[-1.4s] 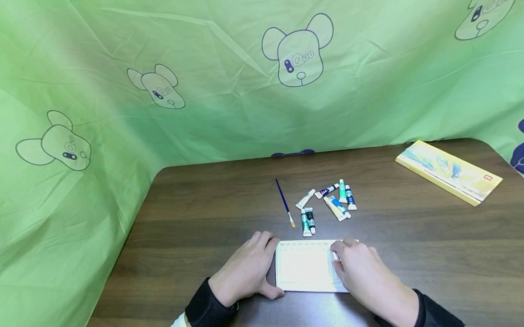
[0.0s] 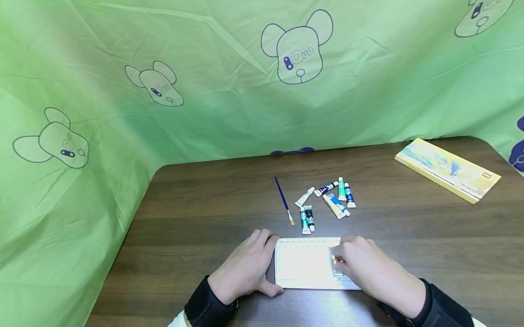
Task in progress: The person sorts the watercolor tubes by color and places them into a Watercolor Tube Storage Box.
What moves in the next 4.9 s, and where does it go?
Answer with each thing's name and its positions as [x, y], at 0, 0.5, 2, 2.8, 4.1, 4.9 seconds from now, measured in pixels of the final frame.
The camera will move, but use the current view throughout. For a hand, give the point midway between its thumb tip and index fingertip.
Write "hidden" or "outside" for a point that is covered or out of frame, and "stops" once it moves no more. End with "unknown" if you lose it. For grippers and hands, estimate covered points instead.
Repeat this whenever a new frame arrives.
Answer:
right hand: [340, 268] [342, 268] [334, 258] [332, 206] [334, 209] [337, 211]

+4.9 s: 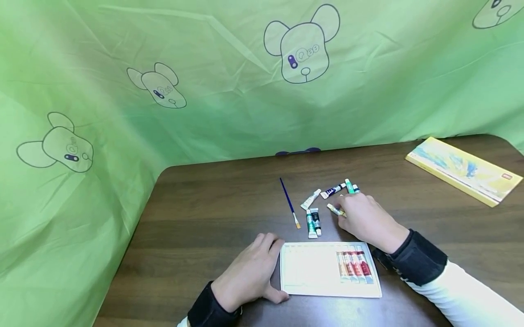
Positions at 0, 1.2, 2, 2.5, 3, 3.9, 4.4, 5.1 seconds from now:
yellow paint tube: [338, 212] [344, 254] [337, 267] stops
right hand: [345, 215] [347, 256] [338, 271] [338, 276] [339, 275] [340, 274] [339, 275] [350, 249]

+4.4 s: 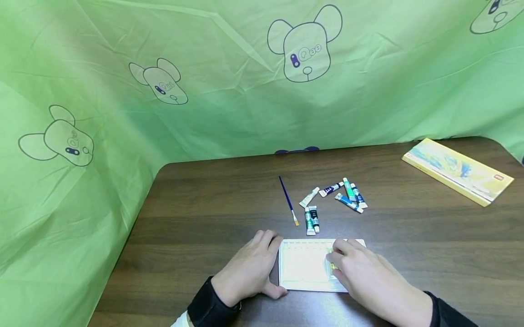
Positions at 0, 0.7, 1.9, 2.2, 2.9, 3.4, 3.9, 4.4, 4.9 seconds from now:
right hand: [337, 271] [347, 246] [365, 192] [368, 191] [370, 192] [369, 192] [370, 194] [371, 195] [361, 205]

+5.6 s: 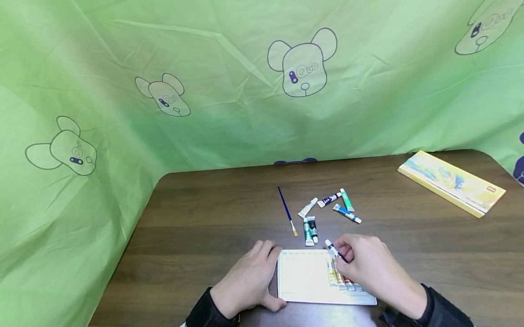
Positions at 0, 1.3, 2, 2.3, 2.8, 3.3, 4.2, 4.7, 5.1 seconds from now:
dark blue paint tube: [337, 253] [324, 272] stops
right hand: [342, 256] [328, 279] [330, 277] [328, 277] [326, 278] [328, 277] [328, 277] [336, 256] [359, 222]

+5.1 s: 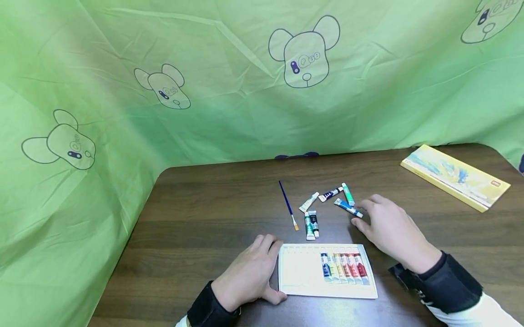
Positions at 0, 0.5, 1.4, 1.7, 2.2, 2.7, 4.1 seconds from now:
light blue paint tube: [348, 208] [348, 208] [349, 210] [354, 209] [379, 230] [365, 224] [319, 258]
right hand: [361, 217] [366, 218] [366, 214] [370, 213] [390, 233] [370, 229] [326, 266]

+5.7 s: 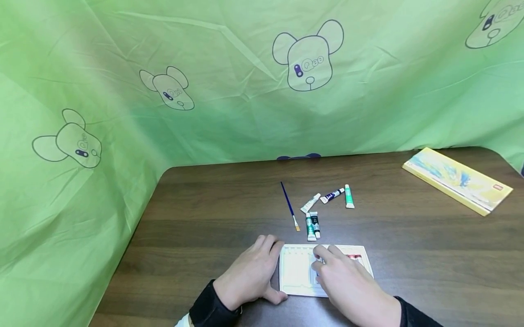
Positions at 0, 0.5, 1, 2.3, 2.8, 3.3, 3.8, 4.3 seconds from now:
right hand: [331, 277] [327, 278] [324, 276] [327, 256] [348, 220] [357, 201] [361, 205] [362, 203]

